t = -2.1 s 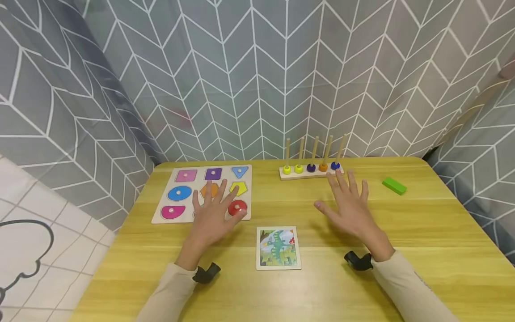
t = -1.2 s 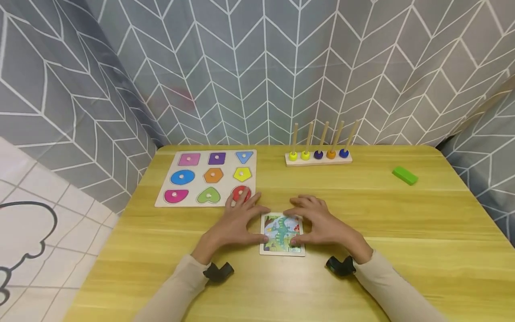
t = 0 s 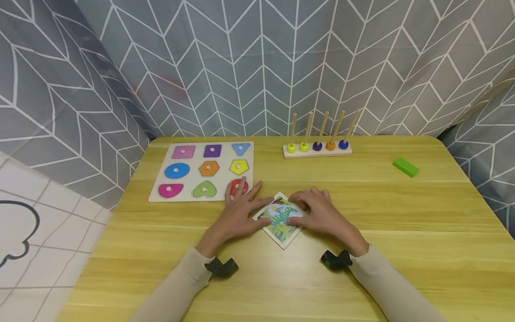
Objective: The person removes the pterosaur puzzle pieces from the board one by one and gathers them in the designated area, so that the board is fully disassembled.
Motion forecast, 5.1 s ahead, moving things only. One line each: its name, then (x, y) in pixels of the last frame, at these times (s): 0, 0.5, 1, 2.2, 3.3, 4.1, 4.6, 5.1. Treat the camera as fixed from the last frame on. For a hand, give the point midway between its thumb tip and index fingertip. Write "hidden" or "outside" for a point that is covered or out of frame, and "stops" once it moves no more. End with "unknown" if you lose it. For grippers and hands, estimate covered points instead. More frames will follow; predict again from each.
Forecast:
right hand: (285, 213) (280, 207) (282, 212) (281, 216) (282, 206) (274, 204) stops

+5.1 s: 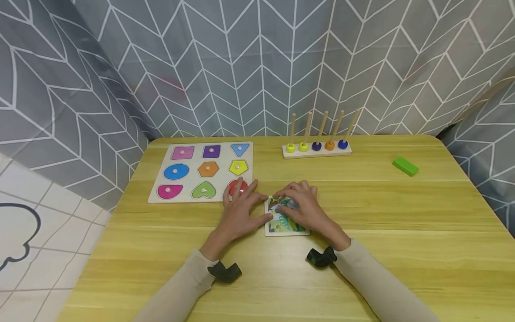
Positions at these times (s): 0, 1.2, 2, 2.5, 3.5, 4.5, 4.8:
puzzle piece with dark green foliage: (277, 202) (315, 185) (318, 182) (319, 176) stops
right hand: (272, 204) (314, 179) (316, 183) (317, 175) (318, 172) (296, 196) (286, 205)

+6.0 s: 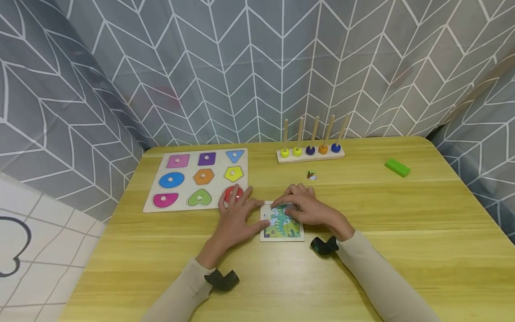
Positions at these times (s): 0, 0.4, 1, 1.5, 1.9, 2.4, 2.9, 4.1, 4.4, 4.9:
puzzle piece with teal dinosaur head: (279, 210) (279, 210) (279, 210) (279, 210) (280, 209) (281, 208) (296, 195) (332, 178) stops
right hand: (277, 210) (276, 210) (277, 212) (276, 211) (278, 208) (279, 204) (293, 192) (332, 175) stops

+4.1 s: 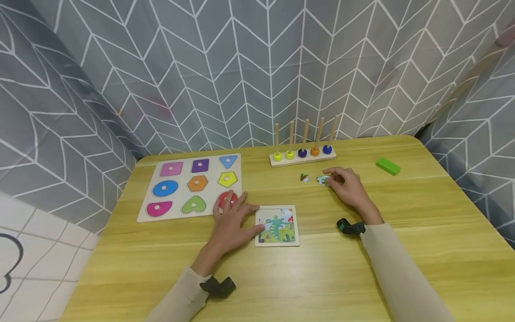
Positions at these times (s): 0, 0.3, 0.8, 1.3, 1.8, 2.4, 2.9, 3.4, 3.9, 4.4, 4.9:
right hand: (324, 176) (324, 178) (323, 177) (322, 175) (323, 174) (323, 174) (307, 186) (293, 200) (280, 220) stops

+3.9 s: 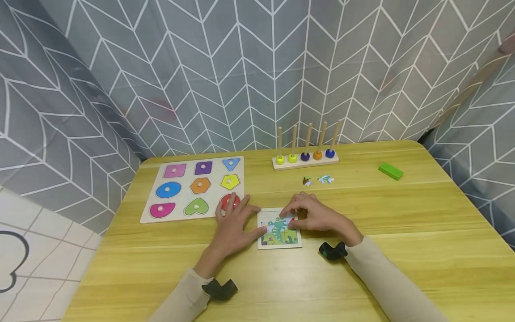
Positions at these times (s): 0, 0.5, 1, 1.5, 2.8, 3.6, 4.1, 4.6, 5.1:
pale blue puzzle piece with red patch: (290, 216) (290, 218) (289, 218) (288, 215) (289, 212) (326, 185) (345, 182) stops
right hand: (283, 223) (282, 225) (283, 225) (282, 221) (283, 214) (322, 186) (341, 182) stops

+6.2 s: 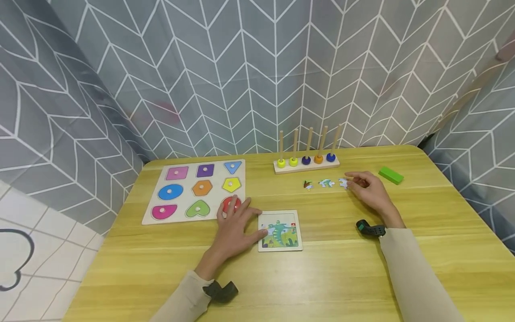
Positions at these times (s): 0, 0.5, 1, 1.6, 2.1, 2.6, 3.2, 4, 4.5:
right hand: (346, 179) (332, 179) (299, 198) (275, 225) (270, 229) stops

